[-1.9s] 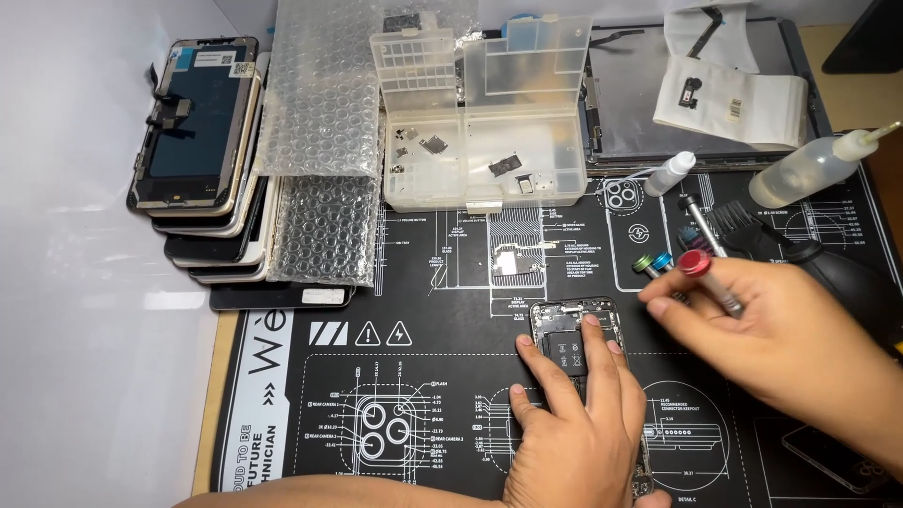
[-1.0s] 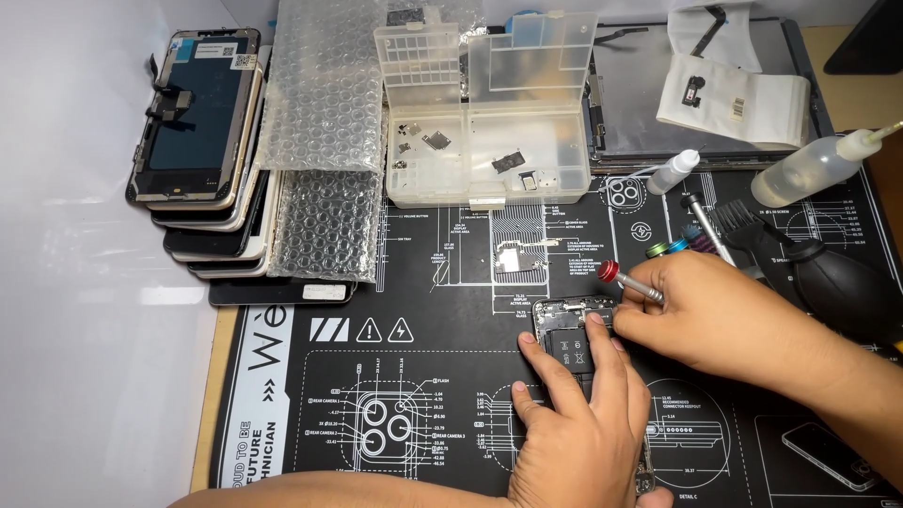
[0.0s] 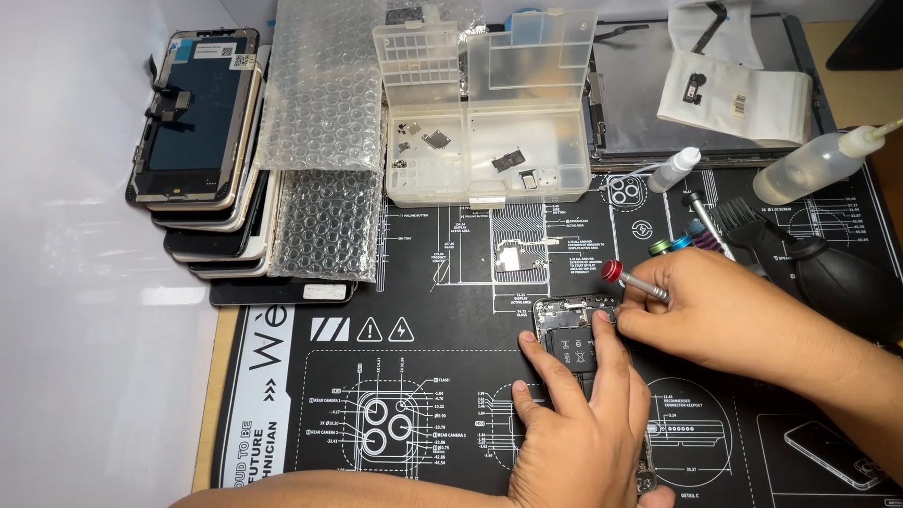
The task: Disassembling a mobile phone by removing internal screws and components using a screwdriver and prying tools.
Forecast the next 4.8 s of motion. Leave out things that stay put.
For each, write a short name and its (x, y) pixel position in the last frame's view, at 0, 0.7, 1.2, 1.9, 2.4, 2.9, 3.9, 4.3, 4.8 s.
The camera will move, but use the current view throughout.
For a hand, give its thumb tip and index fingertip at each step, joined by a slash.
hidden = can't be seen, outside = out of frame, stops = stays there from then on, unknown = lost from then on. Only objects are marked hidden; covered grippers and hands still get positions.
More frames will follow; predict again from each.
red-capped precision screwdriver: (642, 285) (651, 283) (654, 284) (634, 299) (643, 289) (610, 272) (674, 248) (697, 265) (662, 284)
right hand: (627, 315)/(666, 330) (638, 302)/(640, 317) (615, 310)/(626, 313) (627, 317)/(636, 305) (630, 302)/(628, 293) (614, 261)/(610, 249) (642, 245)/(645, 240) (666, 273)/(684, 249) (639, 305)/(690, 234)

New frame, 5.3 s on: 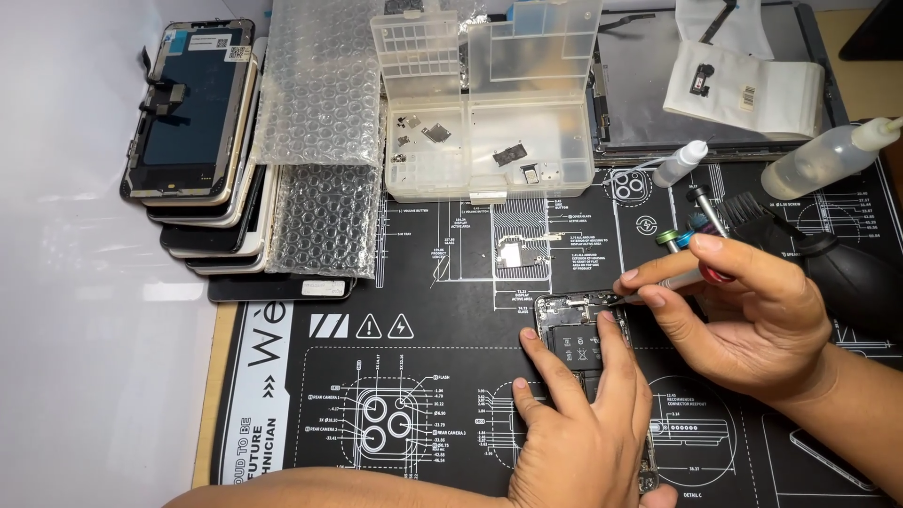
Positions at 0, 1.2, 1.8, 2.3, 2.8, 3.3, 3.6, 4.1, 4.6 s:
red-capped precision screwdriver: (673, 282) (720, 333) (735, 330) (692, 321) (669, 335) (660, 338) (658, 337) (658, 340) (667, 325)
opened phone with exposed battery: (588, 398) (570, 392) (577, 385) (570, 387) stops
left hand: (672, 491)/(626, 347) (624, 416)/(571, 326) (625, 456)/(621, 374) (624, 443)/(595, 397) (617, 448)/(623, 397) (626, 452)/(627, 389) (628, 452)/(627, 389) (626, 450)/(629, 389) (633, 451)/(642, 375)
right hand: (648, 293)/(700, 238) (703, 329)/(678, 297) (703, 309)/(680, 295) (671, 348)/(672, 353) (663, 362)/(683, 365) (656, 356)/(685, 352) (653, 358)/(677, 353) (653, 360)/(674, 356) (650, 352)/(654, 354)

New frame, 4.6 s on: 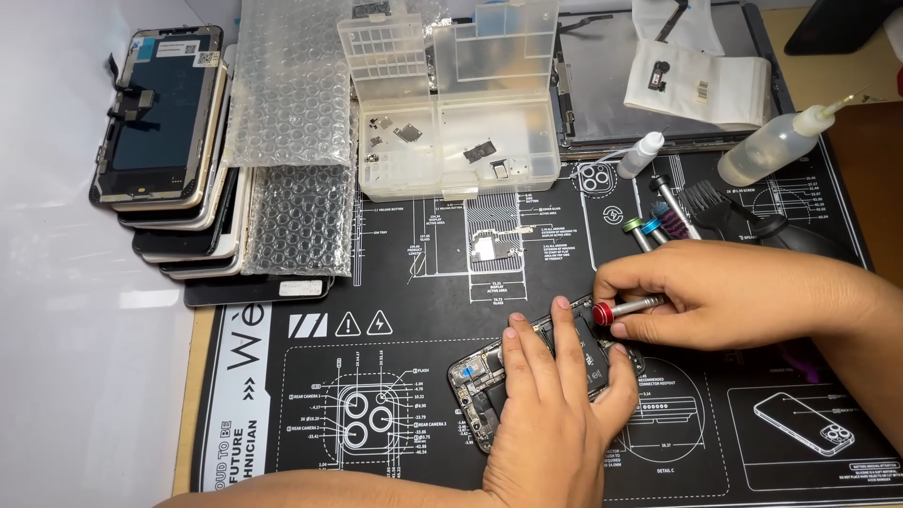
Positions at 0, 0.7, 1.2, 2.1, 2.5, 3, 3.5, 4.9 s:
left hand: (610, 430)/(614, 356) (605, 427)/(609, 370) (606, 431)/(606, 369) (606, 431)/(609, 369) (606, 423)/(609, 374) (608, 422)/(612, 373) (607, 422)/(612, 373) (602, 426)/(591, 394)
right hand: (620, 332)/(624, 335) (621, 342)/(645, 346) (619, 347)/(644, 348) (618, 349)/(644, 349) (619, 334)/(636, 345) (616, 340)/(640, 346) (614, 343)/(641, 349) (626, 355)/(659, 342)

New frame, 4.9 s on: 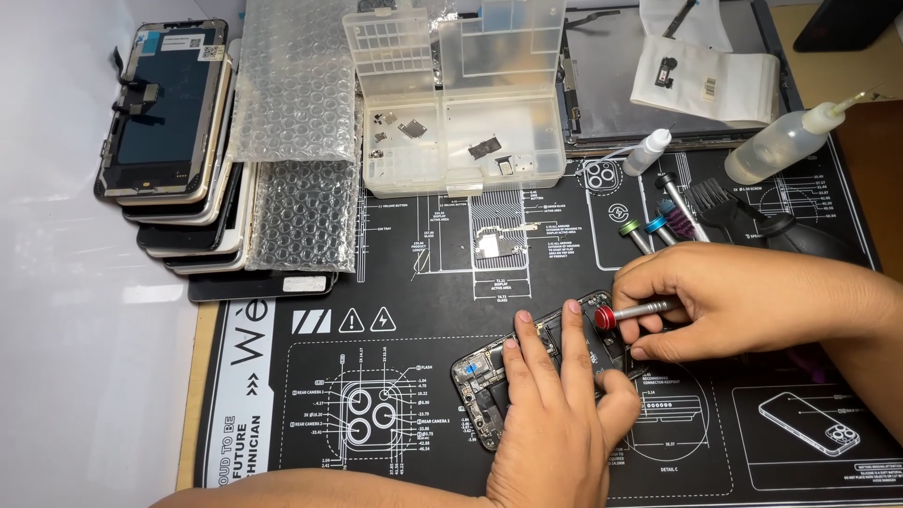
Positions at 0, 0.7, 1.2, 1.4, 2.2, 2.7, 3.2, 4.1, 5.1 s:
red-capped precision screwdriver: (639, 310) (649, 321) (639, 330) (638, 325) (658, 277) (608, 261) (611, 256) (612, 267) (607, 259)
left hand: (606, 425)/(596, 392) (615, 426)/(604, 353) (612, 423)/(603, 359) (613, 424)/(602, 360) (611, 425)/(603, 353) (613, 420)/(602, 350) (612, 420)/(601, 352) (615, 424)/(602, 351) (609, 419)/(600, 362)
right hand: (631, 354)/(665, 340) (642, 368)/(655, 355) (643, 366)/(653, 364) (646, 364)/(653, 361) (637, 322)/(635, 314) (592, 274)/(576, 257) (594, 260)/(578, 240) (588, 277)/(583, 256) (585, 270)/(575, 246)

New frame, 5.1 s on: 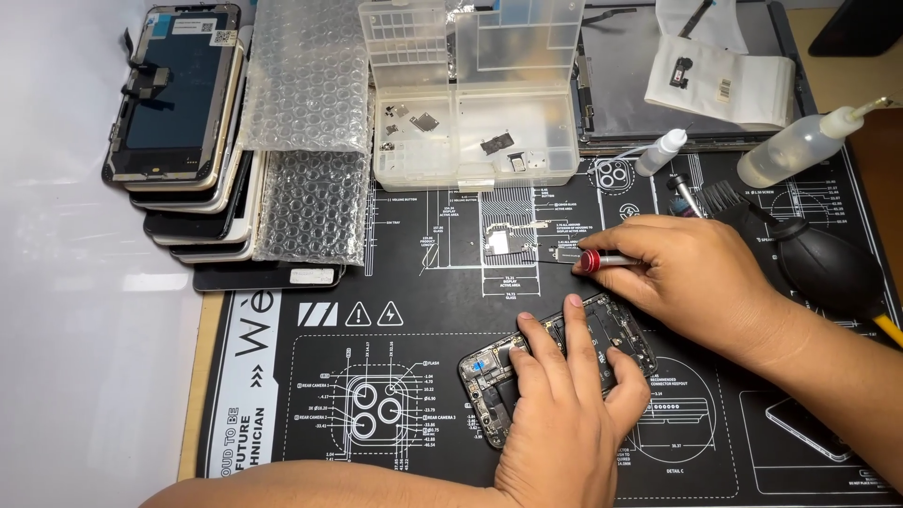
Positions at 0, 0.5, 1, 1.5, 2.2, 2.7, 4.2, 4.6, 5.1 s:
red-capped precision screwdriver: (618, 260) (676, 235) (699, 286) (649, 327) (645, 445) (646, 437) (643, 427) (651, 424) (631, 335)
opened phone with exposed battery: (556, 371) (558, 370) (556, 378) (543, 371) (535, 395) stops
left hand: (615, 420)/(607, 363) (614, 420)/(600, 332) (636, 390)/(549, 301) (593, 353)/(511, 298) (541, 288)/(548, 299) (549, 309)/(552, 331) (563, 313)/(563, 289) (561, 304)/(559, 295) (559, 291)/(557, 299)
right hand: (595, 271)/(585, 246) (691, 237)/(666, 232) (687, 280)/(678, 267) (632, 314)/(624, 310) (594, 402)/(586, 387) (593, 407)/(591, 380) (592, 406)/(591, 379) (602, 413)/(603, 380) (598, 315)/(603, 298)

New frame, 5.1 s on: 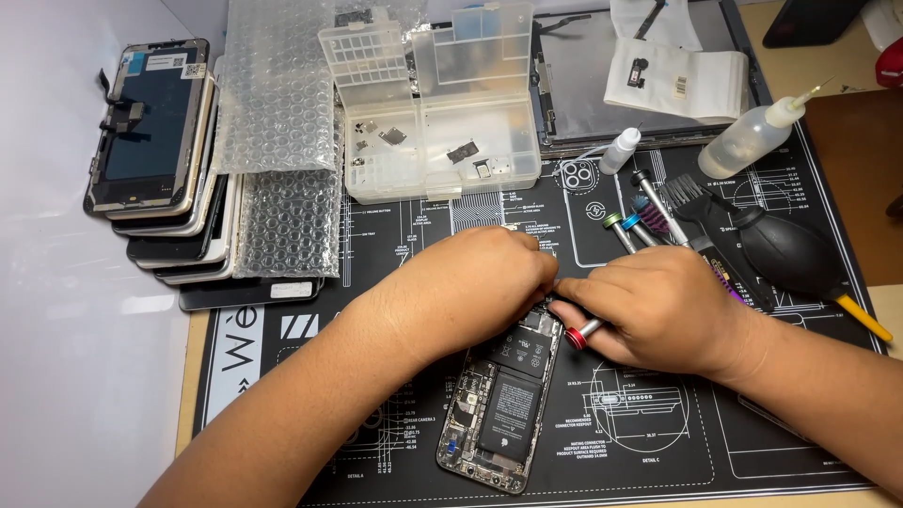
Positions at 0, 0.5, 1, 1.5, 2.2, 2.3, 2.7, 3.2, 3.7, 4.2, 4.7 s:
red-capped precision screwdriver: (590, 327) (583, 331) (586, 333) (586, 331) (584, 332) (584, 331) (584, 332) (583, 331) (582, 332) (580, 319) (582, 348)
left hand: (525, 289)/(525, 297) (544, 294)/(526, 300) (521, 254)/(515, 248) (488, 194)/(471, 204) (466, 192)/(471, 205) (466, 193)/(472, 208) (466, 193)/(469, 205) (466, 198)/(470, 205) (465, 203)/(475, 206) (462, 241)/(473, 243) (579, 412)/(484, 369)
right hand: (557, 310)/(563, 294) (557, 313)/(562, 306) (557, 313)/(561, 306) (556, 313)/(559, 304) (557, 312)/(561, 306) (554, 313)/(560, 304) (555, 313)/(561, 307) (555, 314)/(561, 307) (554, 313)/(560, 307) (562, 314)/(555, 298) (575, 340)/(581, 329)

